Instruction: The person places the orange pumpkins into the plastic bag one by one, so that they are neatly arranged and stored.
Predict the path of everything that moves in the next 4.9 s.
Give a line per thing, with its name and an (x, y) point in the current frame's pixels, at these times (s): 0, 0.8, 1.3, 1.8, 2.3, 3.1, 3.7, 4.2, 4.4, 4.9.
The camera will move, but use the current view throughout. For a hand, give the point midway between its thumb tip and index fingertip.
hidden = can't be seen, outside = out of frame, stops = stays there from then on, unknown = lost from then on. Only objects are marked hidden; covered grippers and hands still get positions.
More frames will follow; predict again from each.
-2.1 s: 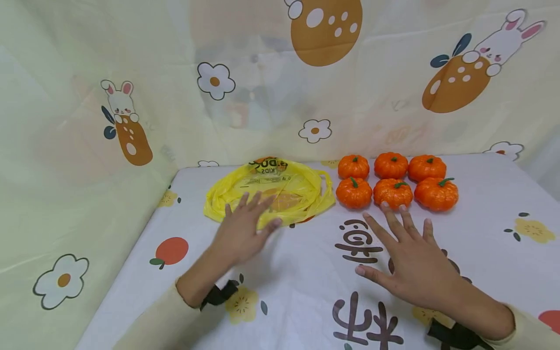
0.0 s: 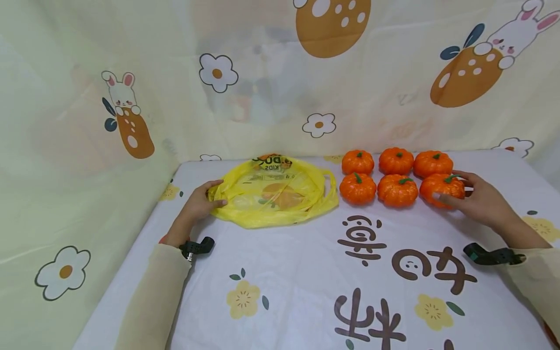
orange toy pumpkin: (442, 191) (442, 190) (447, 185) (447, 183) (444, 182) (440, 180) (439, 179) (434, 181) (425, 182) (402, 185)
right hand: (451, 183) (452, 186) (456, 179) (457, 174) (449, 172) (445, 172) (442, 172) (439, 175) (430, 176) (406, 180)

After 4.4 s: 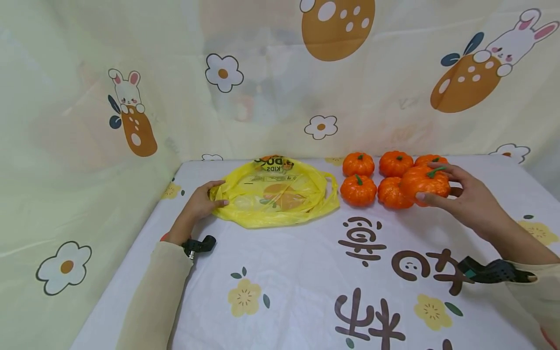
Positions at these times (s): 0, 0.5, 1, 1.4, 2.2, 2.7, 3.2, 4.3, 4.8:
orange toy pumpkin: (425, 185) (403, 187) (368, 186) (350, 182) (304, 180) (275, 180) (262, 178) (251, 177) (250, 177)
right hand: (430, 179) (406, 182) (373, 181) (351, 177) (309, 176) (281, 176) (269, 174) (259, 174) (259, 173)

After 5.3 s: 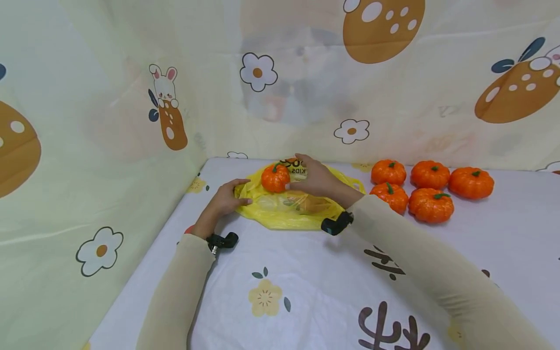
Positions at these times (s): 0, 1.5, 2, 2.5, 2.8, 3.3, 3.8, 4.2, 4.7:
orange toy pumpkin: (431, 205) (431, 205) (431, 205) (434, 204) (434, 205) (437, 203) (439, 198) (442, 195) (442, 193)
right hand: (300, 171) (454, 184) (439, 197) (437, 198) (437, 198) (440, 195) (443, 192) (446, 187) (445, 184)

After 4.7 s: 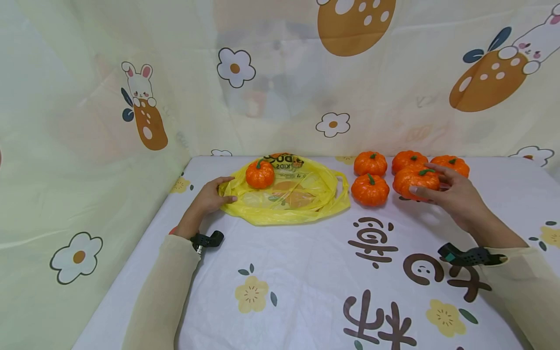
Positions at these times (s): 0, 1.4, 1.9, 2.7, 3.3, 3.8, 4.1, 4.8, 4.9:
orange toy pumpkin: (416, 183) (411, 169) (400, 167) (364, 166) (335, 167) (311, 172) (301, 173) (292, 172) (292, 172)
right hand: (423, 174) (416, 161) (406, 157) (370, 158) (342, 159) (320, 165) (311, 166) (301, 166) (301, 166)

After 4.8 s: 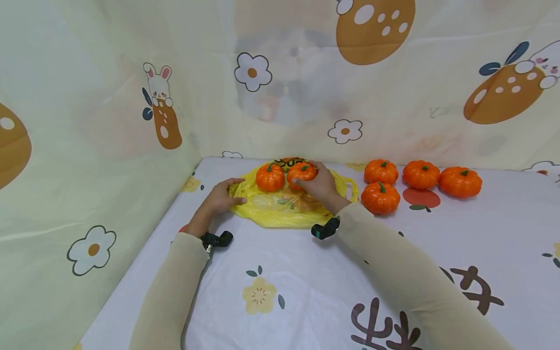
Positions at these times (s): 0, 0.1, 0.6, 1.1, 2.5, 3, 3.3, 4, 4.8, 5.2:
right hand: (311, 171) (311, 170) (308, 171) (305, 172) (340, 186) (382, 186) (389, 191) stops

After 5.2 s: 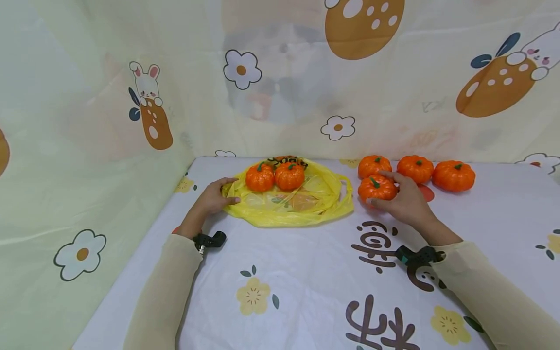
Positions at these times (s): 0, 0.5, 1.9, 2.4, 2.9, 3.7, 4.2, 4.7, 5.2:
orange toy pumpkin: (377, 191) (373, 187) (322, 178) (318, 179) stops
right hand: (381, 186) (378, 181) (330, 172) (325, 173) (324, 174) (335, 171) (387, 161) (425, 158) (468, 155)

